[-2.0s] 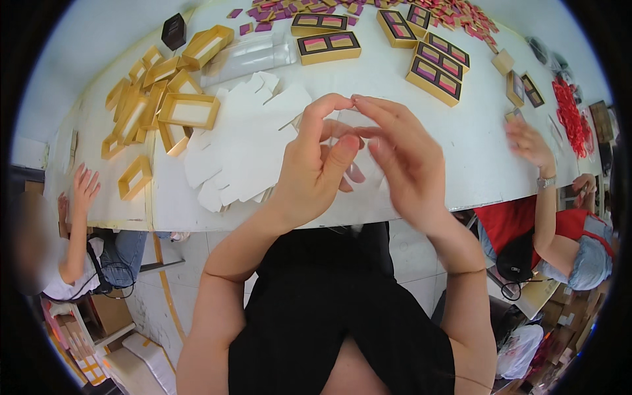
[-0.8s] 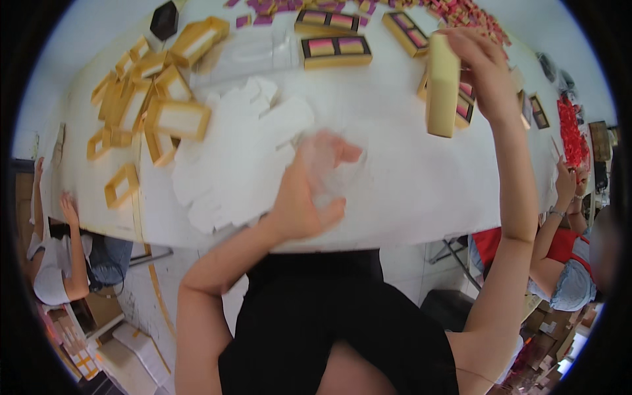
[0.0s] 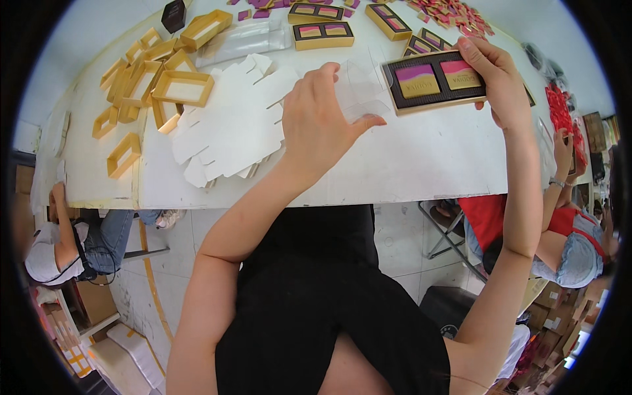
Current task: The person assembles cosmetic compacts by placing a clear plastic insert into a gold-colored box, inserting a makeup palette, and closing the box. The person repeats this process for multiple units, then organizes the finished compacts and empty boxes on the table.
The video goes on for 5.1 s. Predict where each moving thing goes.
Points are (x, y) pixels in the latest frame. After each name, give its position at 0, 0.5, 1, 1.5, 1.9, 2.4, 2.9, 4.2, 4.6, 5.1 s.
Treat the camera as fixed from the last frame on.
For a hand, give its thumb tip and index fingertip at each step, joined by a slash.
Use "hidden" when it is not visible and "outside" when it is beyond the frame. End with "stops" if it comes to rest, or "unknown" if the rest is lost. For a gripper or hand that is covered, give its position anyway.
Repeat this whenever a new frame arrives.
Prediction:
clear plastic sleeve: (360, 94) (394, 93) (395, 113) (368, 121) (380, 138) (366, 135) (355, 126) (519, 129) stops
filled gold box with black insert: (436, 81) (423, 83) (396, 111) (365, 126) (378, 135) (365, 133) (353, 124) (519, 129) stops
empty gold box: (182, 88) (182, 88) (182, 88) (182, 88) (182, 88) (182, 88) (182, 88) (191, 89) (298, 53) (348, 108)
left hand: (377, 124)/(339, 70) (394, 115)/(364, 72) (407, 159)/(391, 108) (363, 155)/(344, 119) (366, 146)/(363, 131) (361, 158)/(346, 116) (357, 146)/(355, 132) (186, 117)/(192, 74) (279, 92)/(274, 50) (329, 50)/(333, 5)
right hand: (458, 39)/(446, 53) (449, 38)/(436, 50) (396, 122)/(386, 60) (356, 159)/(365, 129) (407, 151)/(407, 120) (378, 141)/(375, 124) (381, 156)/(362, 124) (450, 118)/(456, 97) (438, 126)/(439, 104) (400, 71)/(414, 37)

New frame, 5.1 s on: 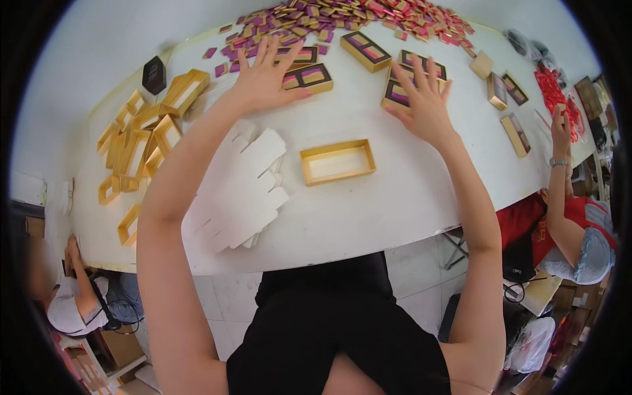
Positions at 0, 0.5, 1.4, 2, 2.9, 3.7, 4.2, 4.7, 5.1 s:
filled gold box with black insert: (307, 80) (383, 98) (372, 93) (412, 91) (460, 83) stops
filled gold box with black insert: (296, 56) (390, 67) (366, 58) (413, 50) (443, 43) (443, 43) (447, 54) (464, 64) (463, 53)
filled gold box with black insert: (365, 50) (429, 79) (433, 71) (438, 76) (477, 80) (482, 58) stops
filled gold box with black insert: (403, 97) (445, 111) (481, 123) (461, 113) (495, 106) stops
filled gold box with black insert: (415, 79) (415, 79) (481, 93) (473, 95) (507, 93) stops
filled gold box with black insert: (425, 65) (425, 65) (425, 65) (475, 79) hidden (507, 80) stops
heap of pink, purple and gold packets: (341, 18) (341, 18) (341, 18) (341, 18) (341, 18) (362, 34) (349, 65) (361, 45) (355, 37)
left hand: (312, 97)/(307, 47) (389, 119)/(398, 71) (350, 109)/(367, 66) (405, 111)/(425, 74) (314, 34)/(307, 10) (326, 40)/(303, 22) (457, 131)/(463, 101) (466, 118)/(473, 94) (421, 91)/(425, 74)
right hand: (387, 106)/(396, 66) (421, 115)/(429, 89) (430, 111)/(432, 79) (443, 119)/(455, 89) (482, 47)/(479, 44) (407, 40)/(413, 43) (455, 24)/(455, 26) (418, 19)/(419, 19) (431, 22)/(433, 29)

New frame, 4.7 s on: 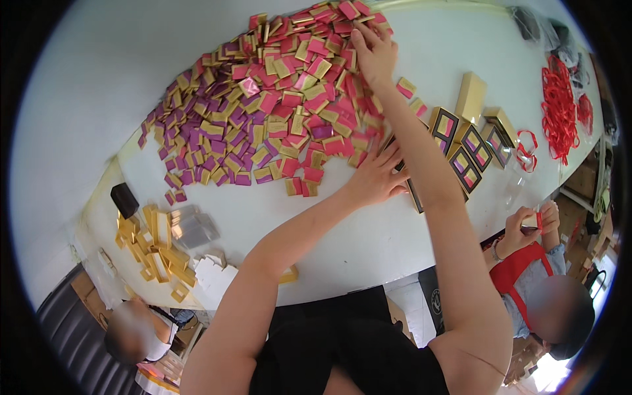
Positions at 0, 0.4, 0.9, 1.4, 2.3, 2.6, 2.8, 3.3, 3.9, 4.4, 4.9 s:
filled gold box with black insert: (397, 158) (403, 130) (403, 130) (403, 130) (403, 130) (403, 130) (403, 130) hidden hidden hidden hidden
heap of pink, purple and gold packets: (276, 104) (262, 113) (251, 111) (259, 118) (245, 135) (239, 148) (238, 149) (250, 152) (258, 171) (267, 158) (236, 151)
empty gold box: (287, 275) (287, 275) (287, 275) (287, 275) (287, 275) (287, 275) (287, 275) (287, 275) (287, 275) (287, 275) (281, 247)
empty gold box: (162, 228) (162, 228) (162, 228) (162, 228) (162, 228) (162, 228) (162, 228) (162, 228) (162, 228) (162, 228) (148, 215)
left hand: (400, 189)/(414, 165) (348, 166)/(353, 145) (322, 127)/(316, 100) (332, 201)/(340, 178) (139, 121)/(143, 119) (167, 129)/(175, 121) (141, 152)/(142, 143) (148, 144)/(139, 136) (229, 214)/(215, 190) (218, 208)/(200, 183) (157, 211)/(137, 207)
right hand: (351, 34)/(356, 24) (364, 61)/(372, 58) (292, 84)/(306, 72) (351, 11)/(359, 9) (290, 14)/(290, 20) (241, 81)/(236, 85) (330, 91)/(336, 70) (344, 38)/(350, 20) (310, 160)/(304, 129) (287, 156)/(284, 116) (298, 261)/(280, 258)

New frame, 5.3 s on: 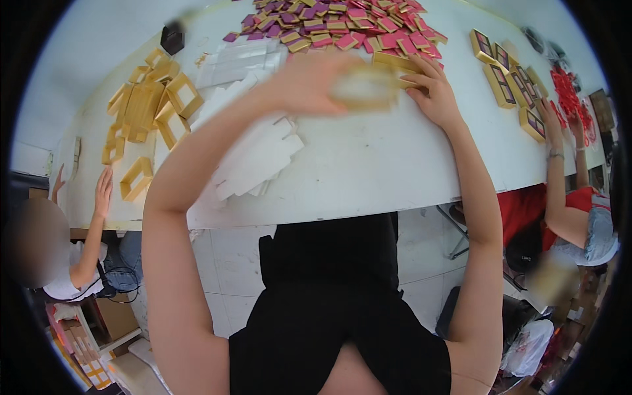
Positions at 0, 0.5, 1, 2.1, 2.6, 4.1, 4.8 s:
stack of flat white carton blanks: (247, 148) (247, 148) (247, 148) (211, 147) (209, 142) (197, 129) (197, 129)
empty gold box: (397, 69) (373, 72) (345, 86) (345, 86) (345, 86) (345, 86) (337, 86)
empty gold box: (365, 87) (373, 109) (378, 111) (344, 118) (344, 118) (344, 118) (354, 118)
empty gold box: (360, 97) (381, 155) (371, 145) (358, 158) stops
empty gold box: hidden hidden hidden hidden hidden (498, 182) (422, 119)
empty gold box: hidden hidden hidden hidden hidden (463, 204) (421, 153)
left hand: (334, 100)/(344, 63) (373, 185)/(382, 123) (367, 114)/(379, 94) (228, 184)/(209, 141) (150, 127)/(127, 108) (457, 178)/(452, 174) (355, 139)/(352, 94)
right hand: (411, 91)/(403, 77) (407, 89)/(387, 63) (384, 166)/(383, 115) (306, 164)/(257, 108) (266, 165)/(226, 140) (474, 57)/(468, 43) (439, 142)/(432, 119)

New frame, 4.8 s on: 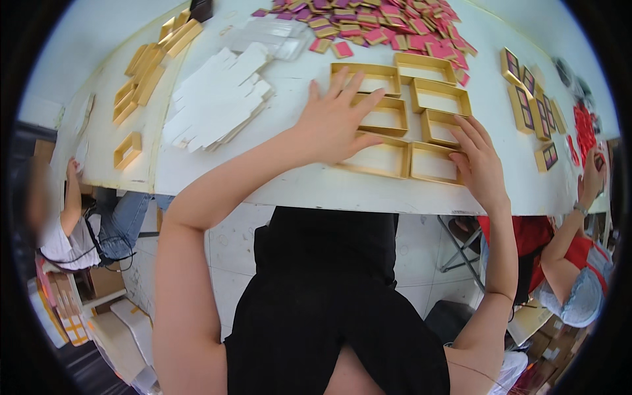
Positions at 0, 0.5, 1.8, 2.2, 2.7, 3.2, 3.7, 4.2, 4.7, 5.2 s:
stack of flat white carton blanks: (217, 99) (217, 99) (217, 99) (217, 99) (217, 99) (217, 99) (171, 117) (148, 120) stops
stack of flat clear plastic sleeves: (267, 38) (267, 38) (267, 38) (267, 38) (267, 38) (267, 38) (267, 38) (279, 40) (247, 56) (216, 44)
empty gold box: (377, 114) (364, 115) stops
empty gold box: hidden hidden (379, 193) (355, 205) (297, 40) (349, 37) (280, 192) (276, 174) stops
empty gold box: hidden hidden hidden hidden (143, 81) (297, 101) (289, 102) (285, 94) (279, 102) (277, 53)
empty gold box: hidden hidden hidden hidden (130, 67) (272, 142) (264, 138) (264, 138) (266, 143) (263, 82)
left hand: (374, 135)/(379, 90) (346, 93)/(343, 42) (364, 211)/(373, 154) (129, 97)/(123, 82) (138, 78)/(142, 75) (294, 108)/(293, 89) (232, 86)/(234, 87) (267, 64)/(283, 20) (255, 77)/(243, 47) (224, 34)/(214, 15)
right hand: (456, 155)/(454, 131) (474, 146)/(468, 121) (405, 210)/(408, 183) (367, 221)/(364, 213) (327, 52)/(327, 50) (392, 58)/(385, 50) (314, 218)/(310, 207) (296, 127)/(281, 106) (282, 135)/(270, 127) (288, 97)/(274, 69)

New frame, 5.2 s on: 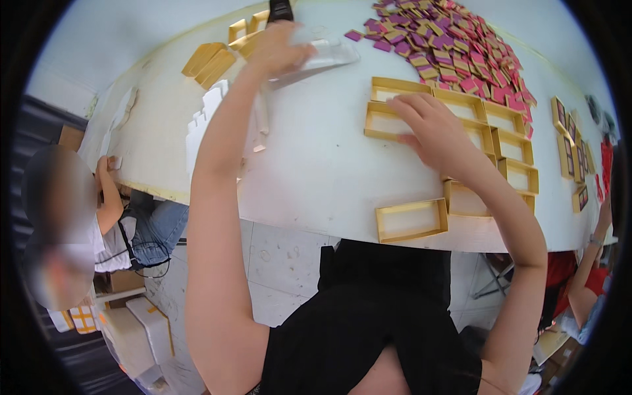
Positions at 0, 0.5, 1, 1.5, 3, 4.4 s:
empty gold box: (412, 220) (396, 175) (408, 153) stops
empty gold box: hidden hidden (362, 204) (414, 204) (402, 194) (402, 194)
empty gold box: hidden (245, 29) (346, 160) (326, 166) (337, 91) (337, 91)
empty gold box: hidden hidden (307, 243) (284, 220) (335, 127) (335, 127)
empty gold box: hidden hidden hidden (222, 83) (215, 72) (334, 153)
empty gold box: hidden hidden hidden (208, 76) (202, 59) (327, 204)
left hand: (310, 48)/(297, 25) (243, 32)/(236, 30) (311, 214)/(315, 209) (284, 194)/(290, 197) (207, 71)/(204, 71) (214, 51)/(202, 49)
right hand: (403, 136)/(395, 106) (409, 160)/(400, 132) (372, 233)/(373, 222) (410, 229)/(411, 222) (434, 237)/(425, 226) (507, 208)/(504, 191)

